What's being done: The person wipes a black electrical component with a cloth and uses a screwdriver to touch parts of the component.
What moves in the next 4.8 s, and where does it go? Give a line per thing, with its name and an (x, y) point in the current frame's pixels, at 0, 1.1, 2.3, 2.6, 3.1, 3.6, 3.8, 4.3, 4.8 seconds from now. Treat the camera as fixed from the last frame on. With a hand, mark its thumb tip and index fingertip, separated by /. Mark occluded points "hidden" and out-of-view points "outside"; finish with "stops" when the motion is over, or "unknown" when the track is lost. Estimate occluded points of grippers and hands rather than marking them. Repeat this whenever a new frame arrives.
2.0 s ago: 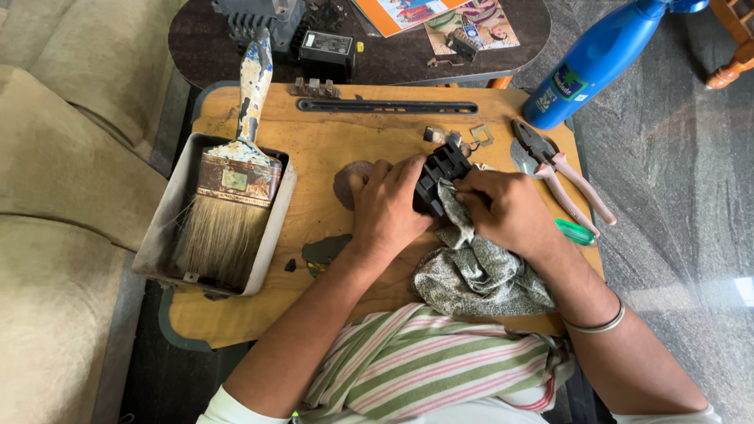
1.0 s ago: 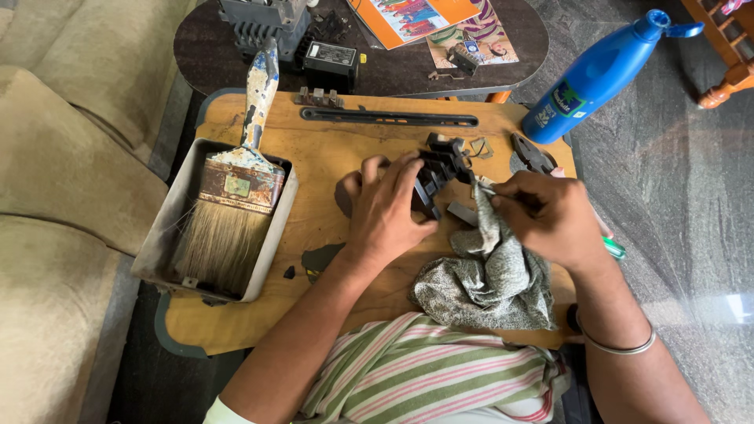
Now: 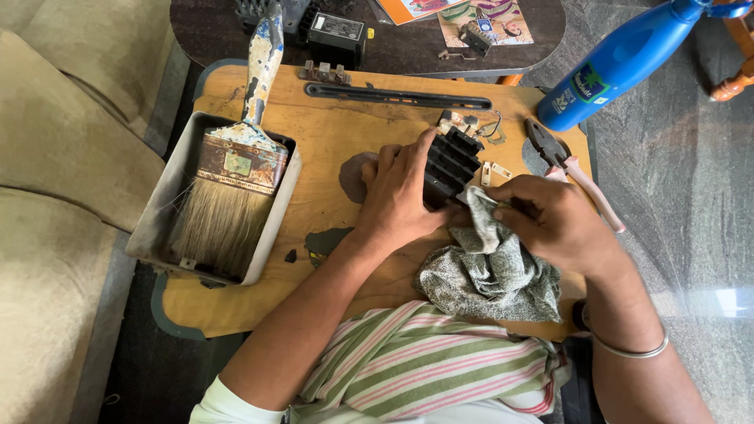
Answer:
grey speckled cloth: (489, 266) (474, 265) (480, 262) (482, 259) (479, 263) (483, 256) (484, 257) (481, 256) (476, 257)
green-handled screwdriver: (573, 231) (573, 231) (525, 220) (514, 217) (525, 221) (535, 225) (530, 229) (527, 238) (503, 217)
left hand: (453, 214)/(429, 128) (450, 206)/(424, 144) (428, 205)/(434, 167) (426, 210)/(434, 165) (427, 194)/(446, 160) (434, 210)/(439, 162) (444, 203)/(443, 160) (444, 207)/(437, 160) (428, 200)/(437, 154)
right hand: (498, 217)/(494, 202) (489, 210)/(475, 198) (469, 204)/(486, 196) (520, 239)/(525, 213) (501, 217)/(489, 203) (562, 235)/(551, 221) (557, 239)/(543, 226) (559, 249)/(540, 232) (523, 226)/(509, 206)

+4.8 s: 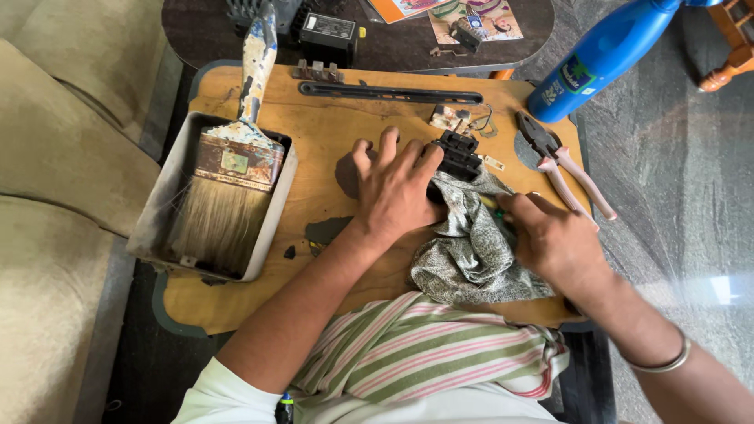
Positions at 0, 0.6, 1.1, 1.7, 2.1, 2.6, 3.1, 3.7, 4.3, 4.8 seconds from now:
black electrical component: (455, 163) (459, 168) (457, 167) (445, 158) (445, 160) stops
grey speckled cloth: (474, 250) (468, 252) (482, 256) (475, 261) (478, 263) (497, 250) (490, 233) (478, 241) (484, 227) (485, 233)
green-handled screwdriver: (498, 211) (509, 231) (525, 209) (457, 206) (455, 205) (517, 187) (523, 155) (454, 163) (513, 138) (509, 136)
left hand: (426, 196)/(434, 151) (454, 208)/(438, 160) (445, 207)/(432, 160) (455, 198)/(420, 144) (459, 203)/(425, 150) (450, 203)/(417, 145) (466, 202)/(421, 151) (449, 201)/(420, 151) (453, 200)/(415, 151) (458, 201)/(415, 150)
right hand: (518, 219)/(504, 200) (512, 248)/(521, 219) (531, 220)/(543, 212) (475, 213)/(451, 175) (478, 214)/(438, 183) (533, 197)/(516, 185) (510, 180)/(512, 172) (457, 182)/(472, 169) (508, 169)/(509, 156) (500, 160)/(523, 166)

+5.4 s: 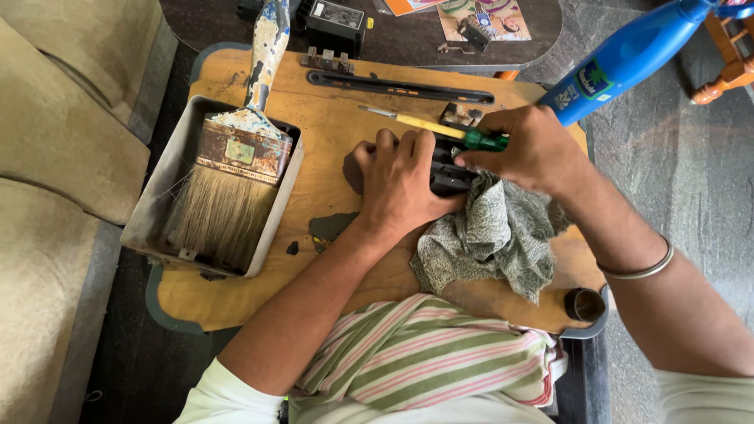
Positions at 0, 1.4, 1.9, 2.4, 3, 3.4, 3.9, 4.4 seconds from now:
grey speckled cloth: (489, 233) (493, 230) (492, 229) (490, 242) (488, 244) (481, 247) (504, 232) (497, 234)
green-handled screwdriver: (462, 135) (582, 172) (555, 177) (555, 159) (572, 158) (501, 239) (666, 140) (534, 138)
left hand: (460, 187)/(426, 147) (464, 196)/(446, 130) (457, 195)/(456, 145) (463, 196)/(457, 150) (460, 199)/(456, 148) (461, 203)/(458, 152) (461, 211)/(458, 162) (456, 188)/(459, 162)
right hand: (465, 163)/(479, 147) (597, 179)/(605, 163) (554, 193)/(596, 181) (522, 149)/(512, 174) (540, 133)/(535, 169) (464, 212)/(490, 218) (658, 123)/(632, 163) (496, 162)/(510, 139)

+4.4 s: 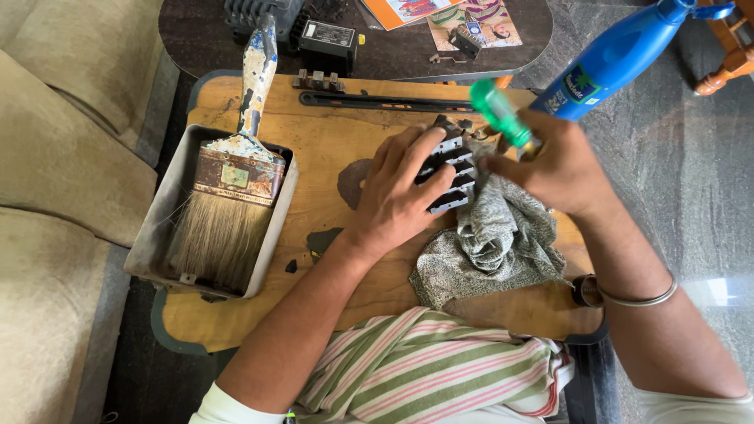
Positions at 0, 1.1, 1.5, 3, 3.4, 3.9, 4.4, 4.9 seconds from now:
black electrical component: (448, 173) (432, 158) (429, 153) (440, 179) (426, 180) (445, 167) (436, 166) (439, 161)
grey speckled cloth: (491, 238) (485, 225) (474, 241) (478, 247) (457, 233) (497, 208) (464, 232) (465, 227)
green-handled screwdriver: (522, 141) (540, 165) (477, 223) (472, 226) (491, 248) (610, 155) (476, 228) (519, 237)
left hand: (449, 194)/(448, 169) (451, 173)/(450, 162) (434, 175)/(456, 161) (438, 194)/(449, 142) (459, 188)/(443, 128) (465, 184)/(462, 148) (473, 202)/(456, 147) (446, 179)/(470, 155)
right hand: (486, 167)/(498, 143) (501, 178)/(489, 162) (460, 197)/(464, 188) (461, 199)/(453, 176) (458, 253)/(439, 217) (555, 137)/(551, 126) (476, 200)/(465, 175) (487, 205)/(479, 198)

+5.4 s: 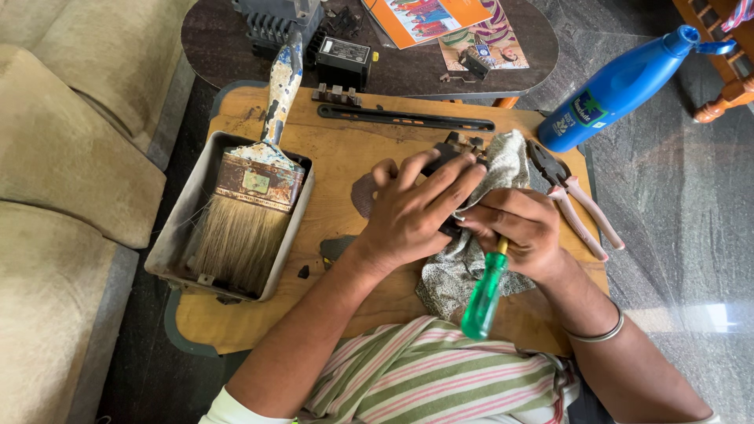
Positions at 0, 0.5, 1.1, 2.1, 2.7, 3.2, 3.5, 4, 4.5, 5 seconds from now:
black electrical component: (448, 183) (465, 185) (466, 203) (471, 210) (476, 202) (481, 220) (475, 231) (474, 210) (471, 204) (463, 194)
grey speckled cloth: (474, 241) (501, 236) (492, 256) (500, 260) (516, 233) (511, 261) (507, 261) (519, 232) (513, 245) (497, 255)
green-handled screwdriver: (498, 254) (574, 224) (502, 242) (523, 223) (606, 177) (523, 200) (509, 199) (590, 172) (568, 186) (548, 195)
left hand: (456, 204)/(482, 168) (469, 206)/(492, 185) (485, 229)/(485, 171) (488, 237)/(486, 169) (495, 247)/(476, 155) (494, 267)/(472, 144) (483, 276)/(482, 151) (480, 260)/(484, 155) (482, 247)/(479, 159) (474, 224)/(471, 150)
right hand: (471, 223)/(465, 213) (544, 180)/(555, 187) (493, 200)/(499, 181) (500, 197)/(504, 189) (571, 151)/(559, 163) (484, 200)/(498, 178) (486, 213)/(496, 191) (547, 167)/(545, 171) (530, 178)/(528, 176) (505, 200)/(512, 188)

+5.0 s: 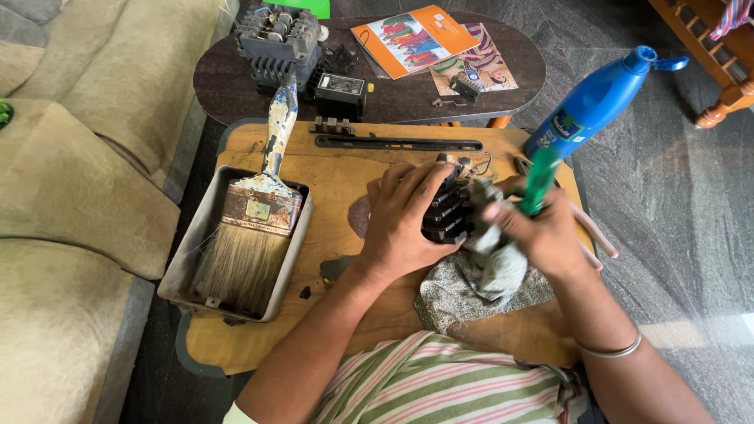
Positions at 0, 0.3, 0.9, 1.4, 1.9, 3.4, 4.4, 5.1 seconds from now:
black electrical component: (447, 208) (444, 219) (456, 204) (439, 204) (428, 196) (452, 195) (435, 193) (432, 184)
grey speckled cloth: (485, 266) (474, 275) (481, 269) (493, 243) (470, 274) (505, 240) (488, 243) (488, 243)
green-handled screwdriver: (530, 205) (477, 231) (508, 207) (550, 177) (481, 237) (600, 200) (618, 137) (557, 150)
left hand: (461, 237)/(449, 167) (444, 228)/(447, 167) (458, 237)/(438, 164) (447, 218)/(426, 159) (460, 222)/(411, 158) (460, 226)/(422, 158) (444, 228)/(412, 162) (443, 215)/(413, 152)
right hand: (489, 212)/(496, 200) (445, 240)/(458, 200) (479, 210)/(480, 194) (521, 174)/(521, 158) (468, 231)/(462, 217) (564, 167)/(569, 166) (673, 91)/(643, 129) (605, 117)/(581, 142)

